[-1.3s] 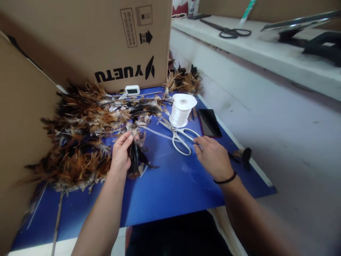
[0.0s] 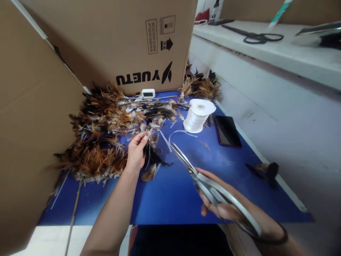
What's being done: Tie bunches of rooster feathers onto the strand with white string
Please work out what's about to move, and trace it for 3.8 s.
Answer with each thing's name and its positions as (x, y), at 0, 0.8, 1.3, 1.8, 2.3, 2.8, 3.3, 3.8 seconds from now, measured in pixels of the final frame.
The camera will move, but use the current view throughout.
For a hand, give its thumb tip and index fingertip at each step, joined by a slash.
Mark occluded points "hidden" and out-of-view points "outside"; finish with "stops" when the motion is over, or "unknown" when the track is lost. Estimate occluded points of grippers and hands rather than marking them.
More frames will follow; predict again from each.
large silver scissors: (205, 184) (181, 167) (181, 166) (187, 165) (196, 175) (189, 168) stops
bunch of long black feathers: (152, 153) (156, 161) (157, 163) (158, 162) (160, 164) (161, 166) stops
length of white string: (169, 142) (179, 144) (182, 144) (182, 139) (180, 141) (184, 143) stops
left hand: (149, 137)/(146, 134) (158, 142)/(157, 136) (161, 144)/(160, 139) (161, 143)/(159, 138) (165, 146)/(162, 140) (167, 148)/(166, 143) stops
right hand: (217, 206)/(196, 173) (179, 165)/(172, 165) (178, 161)/(172, 165) (184, 162)/(177, 163) (192, 170)/(186, 174) (188, 165)/(181, 171) stops

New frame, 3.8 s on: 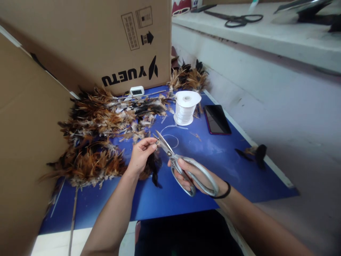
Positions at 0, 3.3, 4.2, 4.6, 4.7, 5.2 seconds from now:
large silver scissors: (178, 162) (197, 151) stops
bunch of long black feathers: (152, 164) (59, 164) hidden hidden hidden hidden
length of white string: (175, 137) (160, 137) stops
cluster of tied brown feather bunches: (90, 164) (59, 174) (61, 175) (62, 175) (60, 176) (70, 175)
left hand: (157, 146)/(156, 140) (90, 173)/(95, 163) (104, 153)/(109, 151) (92, 172)/(104, 165) (99, 161)/(106, 158) (113, 146)/(114, 150)
right hand: (177, 158)/(171, 166) (200, 161)/(198, 148) (203, 158)/(201, 149) (201, 158)/(201, 149) (202, 158)/(200, 149) (204, 161)/(205, 150)

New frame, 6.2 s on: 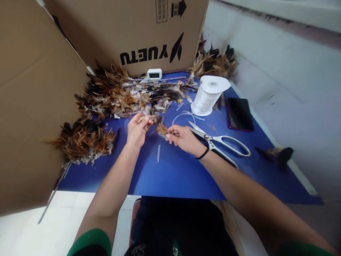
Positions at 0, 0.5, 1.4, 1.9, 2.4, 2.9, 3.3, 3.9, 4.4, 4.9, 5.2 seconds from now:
small bunch of brown feathers: (162, 130) (173, 122) (170, 124) (173, 125) (175, 126) (173, 125) (175, 125) (174, 125) (173, 125) (172, 124) (170, 124)
left hand: (150, 117)/(146, 115) (164, 127)/(163, 130) (170, 131)/(165, 128) (169, 131)/(165, 128) (170, 133)/(172, 130) (168, 131)/(168, 129) (170, 133)/(168, 129) (169, 132)/(169, 139) (171, 132)/(171, 138) (171, 133)/(170, 134) (171, 132)/(169, 134)
right hand: (166, 137)/(167, 136) (173, 127)/(177, 130) (169, 130)/(173, 133) (170, 129)/(174, 132) (172, 130)/(174, 132) (170, 130)/(173, 130) (171, 128)/(173, 131) (171, 129)/(173, 133) (171, 129)/(174, 133) (172, 130)/(173, 133) (171, 132)/(170, 131)

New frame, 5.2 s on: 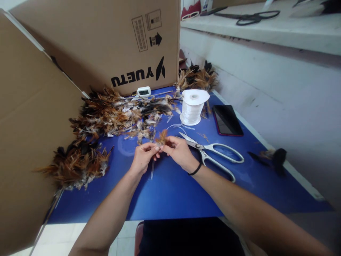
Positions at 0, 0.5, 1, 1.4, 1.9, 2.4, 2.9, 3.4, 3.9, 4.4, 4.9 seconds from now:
small bunch of brown feathers: (161, 138) (158, 137) (135, 125) (131, 126) (134, 126) (144, 131) (142, 131) (147, 134) stops
left hand: (161, 147)/(160, 148) (159, 146)/(158, 147) (138, 136)/(137, 136) (135, 135)/(134, 136) (140, 137)/(138, 139) (148, 140)/(147, 141) (145, 139)/(145, 139) (151, 144)/(151, 144) stops
right hand: (161, 147)/(161, 145) (170, 145)/(165, 140) (171, 141)/(167, 138) (150, 143)/(151, 141) (155, 137)/(156, 134) (151, 141)/(154, 138) (151, 138)/(154, 137) (152, 139)/(156, 137) (153, 137)/(158, 135) stops

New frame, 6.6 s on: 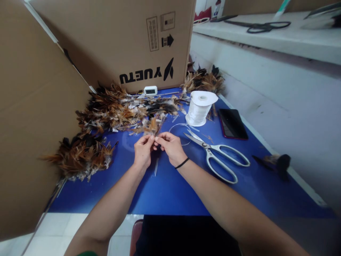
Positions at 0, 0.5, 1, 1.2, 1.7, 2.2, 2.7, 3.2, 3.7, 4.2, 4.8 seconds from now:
small bunch of brown feathers: (152, 127) (154, 128) (158, 128) (158, 129) (159, 130) (153, 129) (155, 129) (155, 129) (152, 128) (131, 120) (125, 120)
left hand: (155, 136)/(154, 138) (156, 136)/(155, 138) (158, 137)/(158, 137) (157, 137)/(157, 137) (156, 137)/(157, 138) (154, 135)/(155, 140) (158, 137)/(157, 142) (158, 138)/(159, 140) (154, 136)/(155, 140) (136, 129)/(137, 131) (132, 129)/(133, 130)
right hand: (155, 137)/(158, 139) (155, 136)/(160, 139) (160, 134)/(161, 136) (160, 134)/(161, 136) (158, 135)/(162, 138) (155, 138)/(158, 137) (157, 137)/(157, 137) (158, 136)/(158, 138) (159, 134)/(158, 135) (160, 136)/(156, 134) (145, 129)/(143, 132)

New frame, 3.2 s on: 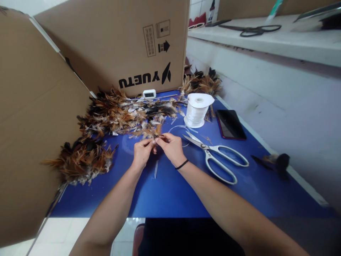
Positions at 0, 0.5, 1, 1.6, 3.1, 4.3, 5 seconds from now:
small bunch of brown feathers: (153, 132) (151, 131) (130, 124) (125, 124) (147, 130) (153, 130) (144, 125)
left hand: (157, 140)/(158, 142) (153, 139)/(155, 142) (135, 132)/(136, 134) (131, 132)/(133, 133) (150, 137)/(149, 139) (151, 138)/(151, 141) (143, 134)/(144, 136)
right hand: (157, 139)/(157, 140) (158, 137)/(157, 138) (160, 138)/(155, 137) (144, 132)/(143, 135) (160, 130)/(164, 129) (153, 137)/(156, 137) (161, 141)/(159, 140)

